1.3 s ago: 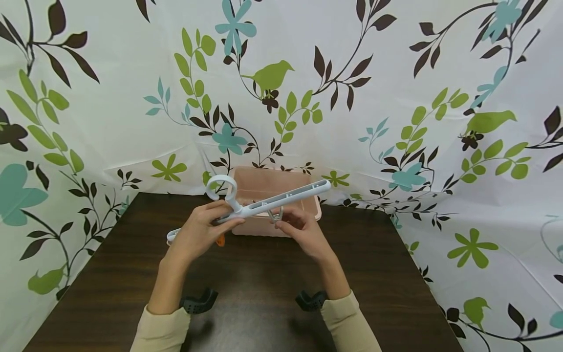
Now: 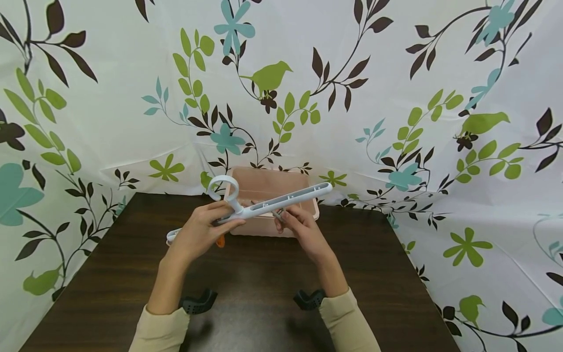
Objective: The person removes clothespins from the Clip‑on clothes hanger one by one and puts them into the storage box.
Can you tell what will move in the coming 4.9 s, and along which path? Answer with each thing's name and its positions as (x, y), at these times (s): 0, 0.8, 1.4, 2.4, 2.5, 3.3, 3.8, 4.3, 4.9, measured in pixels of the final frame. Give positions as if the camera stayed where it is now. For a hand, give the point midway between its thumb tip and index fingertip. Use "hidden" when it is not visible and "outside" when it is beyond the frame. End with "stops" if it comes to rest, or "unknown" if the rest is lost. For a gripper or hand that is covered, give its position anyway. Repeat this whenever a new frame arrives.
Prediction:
pale gray clothespin: (279, 214) (281, 218) hidden (289, 221) (288, 220) (286, 198) (291, 181) (293, 175) (296, 178)
right hand: (275, 217) (279, 220) (284, 225) (286, 223) (285, 221) (292, 209) (291, 180) stops

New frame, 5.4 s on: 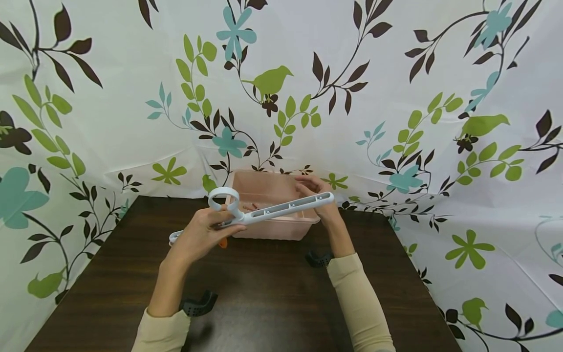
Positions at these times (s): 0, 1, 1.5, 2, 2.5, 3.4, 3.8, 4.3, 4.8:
light blue clip-on hanger: (242, 218) (237, 217) (239, 218) (241, 219) (242, 221) (258, 215) (264, 214) (271, 206) (275, 202)
beige-pink clothespin: hidden hidden (162, 247) (161, 241) (162, 240) hidden hidden (195, 194) (199, 196)
orange clothespin: (223, 242) (216, 243) (217, 243) (219, 244) (220, 246) (230, 230) (234, 226) (240, 216) (243, 211)
left hand: (238, 229) (233, 229) (230, 225) (233, 226) (235, 227) (225, 209) (216, 204) (200, 205) (182, 198)
right hand: (294, 181) (313, 180) (292, 204) (287, 218) (283, 223) (294, 227) (301, 227) (306, 224) (310, 221)

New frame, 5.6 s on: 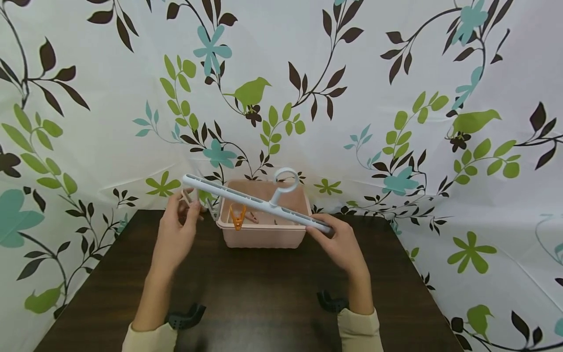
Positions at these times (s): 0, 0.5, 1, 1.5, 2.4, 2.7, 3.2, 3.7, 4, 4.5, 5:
light blue clip-on hanger: (271, 207) (279, 207) (285, 207) (293, 207) (296, 210) (296, 210) (294, 210) (297, 211) (296, 212) (294, 210) (303, 203)
beige-pink clothespin: (189, 198) (200, 194) (210, 191) (216, 189) (217, 191) (216, 189) (211, 187) stops
pale blue-white clothespin: (215, 208) (225, 210) (234, 209) (242, 208) (245, 210) (245, 211) (244, 210) (247, 212) (246, 212) (243, 210) (252, 201)
orange clothespin: (238, 217) (245, 217) (252, 216) (260, 216) (264, 219) (264, 219) (262, 218) (265, 221) (264, 221) (265, 220) (273, 212)
left hand: (190, 196) (205, 193) (214, 191) (223, 187) (224, 188) (222, 189) (216, 191) (217, 193) (213, 194) (212, 189) (216, 183)
right hand: (306, 226) (310, 227) (313, 229) (321, 230) (325, 233) (325, 234) (324, 234) (327, 233) (326, 232) (325, 231) (333, 228)

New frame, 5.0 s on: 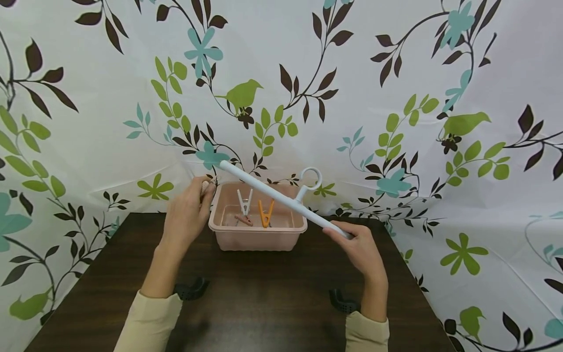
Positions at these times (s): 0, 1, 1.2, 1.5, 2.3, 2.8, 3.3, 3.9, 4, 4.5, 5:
left hand: (207, 186) (243, 206) (241, 207) (239, 206) (229, 179) (239, 186) (242, 190) (244, 203) stops

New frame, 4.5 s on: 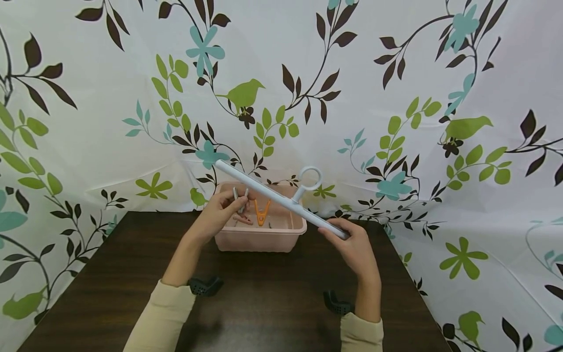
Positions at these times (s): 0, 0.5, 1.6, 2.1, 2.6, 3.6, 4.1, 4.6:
pale blue-white clothespin: (240, 202) (239, 198) (233, 197) (230, 195) (228, 193) (233, 192) stops
left hand: (245, 202) (244, 202) (237, 197) (237, 197) (236, 192) stops

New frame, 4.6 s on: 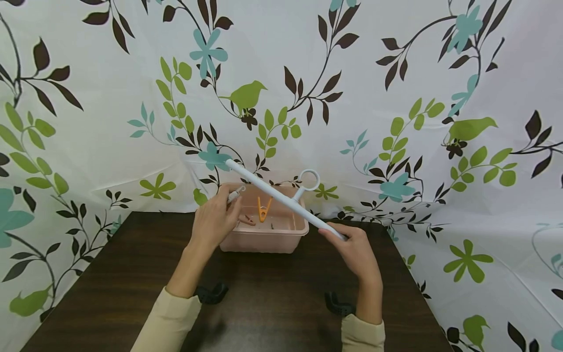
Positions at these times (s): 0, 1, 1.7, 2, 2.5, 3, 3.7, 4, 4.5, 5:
pale blue-white clothespin: (235, 195) (251, 203) hidden hidden hidden hidden hidden hidden hidden hidden
left hand: (235, 194) (248, 210) (247, 208) (250, 202) (247, 197) (254, 204) (262, 216) stops

